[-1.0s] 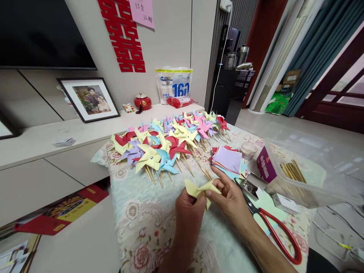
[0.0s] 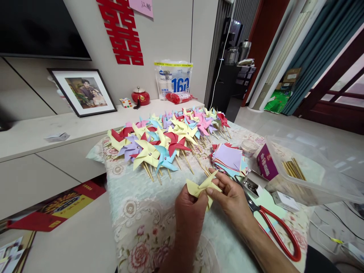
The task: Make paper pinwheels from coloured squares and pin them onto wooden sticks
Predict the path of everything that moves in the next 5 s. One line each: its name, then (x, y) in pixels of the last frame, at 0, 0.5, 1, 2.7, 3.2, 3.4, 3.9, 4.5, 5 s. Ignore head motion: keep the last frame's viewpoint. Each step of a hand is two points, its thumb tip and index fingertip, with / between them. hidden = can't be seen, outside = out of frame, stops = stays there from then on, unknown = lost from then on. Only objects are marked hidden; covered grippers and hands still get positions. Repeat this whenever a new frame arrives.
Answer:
yellow paper pinwheel: (204, 188) (206, 189) (206, 189) (200, 189) (201, 188) (201, 189) (189, 180) (198, 185) (216, 196)
wooden stick: hidden hidden hidden hidden hidden hidden hidden (196, 210) (198, 187)
left hand: (207, 191)/(204, 186) (209, 193)/(205, 189) (210, 193)/(207, 189) (204, 189)/(205, 183) (204, 189)/(205, 184) (205, 189)/(205, 183) (194, 181)/(192, 176) (203, 184)/(198, 179) (207, 199)/(211, 198)

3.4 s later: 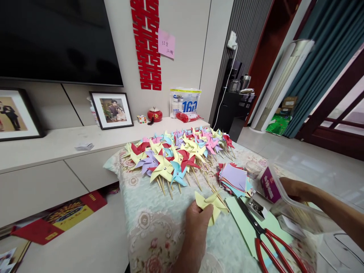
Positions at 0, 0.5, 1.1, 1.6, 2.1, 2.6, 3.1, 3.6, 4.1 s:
yellow paper pinwheel: (210, 205) (202, 195) (209, 200) (226, 211) (247, 236) (252, 243) (221, 209) (219, 210) (238, 214)
wooden stick: hidden hidden (208, 224) (209, 202) (224, 208) (227, 212) (222, 210) (216, 208) (210, 206)
left hand: (215, 205)/(214, 200) (207, 196)/(204, 191) (214, 199)/(209, 195) (217, 214)/(222, 214) (230, 237)/(241, 235) (231, 244)/(245, 241) (220, 213)/(218, 212) (222, 214)/(218, 215) (193, 193)/(200, 190)

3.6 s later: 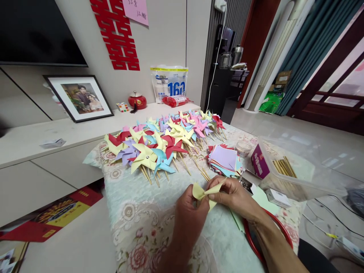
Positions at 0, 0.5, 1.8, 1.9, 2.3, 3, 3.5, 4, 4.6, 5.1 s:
yellow paper pinwheel: (206, 193) (223, 197) (208, 205) (207, 207) (205, 210) (202, 225) (207, 214) (207, 210) (211, 207) (213, 205)
wooden stick: (199, 193) (193, 192) (194, 187) (194, 185) (194, 187) (191, 189) (204, 195) (196, 186) (199, 189) (201, 191)
left hand: (208, 197)/(205, 198) (173, 180)/(182, 176) (197, 184)/(196, 185) (197, 184)/(196, 184) (195, 185)/(194, 188) (191, 185)/(184, 176) (199, 191)/(204, 192) (198, 186)/(198, 187) (201, 190)/(200, 191) (202, 190)/(204, 191)

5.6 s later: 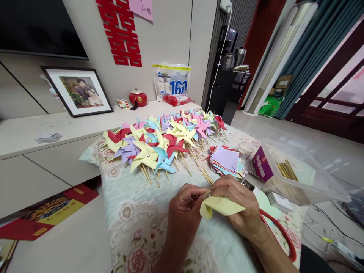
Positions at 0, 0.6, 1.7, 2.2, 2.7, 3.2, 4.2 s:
yellow paper pinwheel: (218, 206) (220, 207) (219, 211) (219, 210) (218, 211) (222, 211) (206, 193)
left hand: (207, 194)/(209, 194) (204, 199)/(210, 195) (199, 203)/(209, 197) (198, 206)/(209, 197) (198, 206)/(209, 198) (201, 208)/(212, 200) (202, 199)/(208, 196)
right hand: (220, 197)/(212, 199) (222, 198)/(213, 200) (221, 199)/(211, 198) (222, 200)/(212, 199) (224, 201)/(213, 201) (224, 200)/(216, 198) (216, 191)/(212, 188)

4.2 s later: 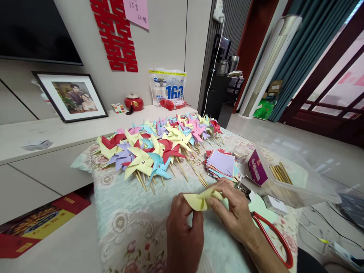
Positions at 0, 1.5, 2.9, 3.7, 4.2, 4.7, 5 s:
yellow paper pinwheel: (202, 199) (200, 193) (206, 195) (190, 185) (181, 184) (203, 140) (212, 125)
wooden stick: hidden hidden hidden (195, 214) (191, 201) (209, 153) (217, 136)
left hand: (198, 206)/(204, 202) (209, 207)/(204, 198) (203, 207)/(205, 196) (200, 201)/(194, 193) (196, 195)/(193, 194) (200, 198)/(195, 189) (206, 205)/(205, 198)
right hand: (211, 197)/(207, 194) (202, 199)/(204, 173) (211, 191)/(212, 187) (211, 189)/(205, 187) (193, 210)/(199, 214) (210, 160)/(212, 166) (215, 139)/(217, 140)

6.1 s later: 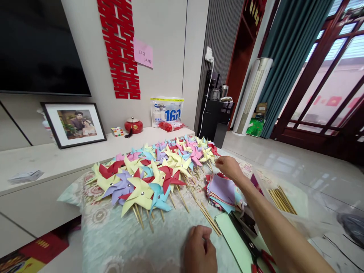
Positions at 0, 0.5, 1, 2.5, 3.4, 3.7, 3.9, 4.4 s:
purple paper square: (222, 188) (222, 186) (222, 186) (234, 178) (235, 176) (236, 177) (234, 181) (235, 181)
left hand: (212, 242)/(213, 236) (211, 244)/(214, 236) (205, 246)/(213, 237) (206, 247)/(214, 239) (207, 249)/(215, 239) (207, 250)/(215, 240) (206, 250)/(216, 241) (232, 208)/(231, 195)
right hand: (217, 165)/(217, 166) (230, 196)/(225, 188) (225, 200)/(222, 189) (245, 186)/(239, 178) (248, 185)/(243, 176) (249, 187)/(245, 178) (246, 188)/(239, 179) (246, 190)/(237, 179)

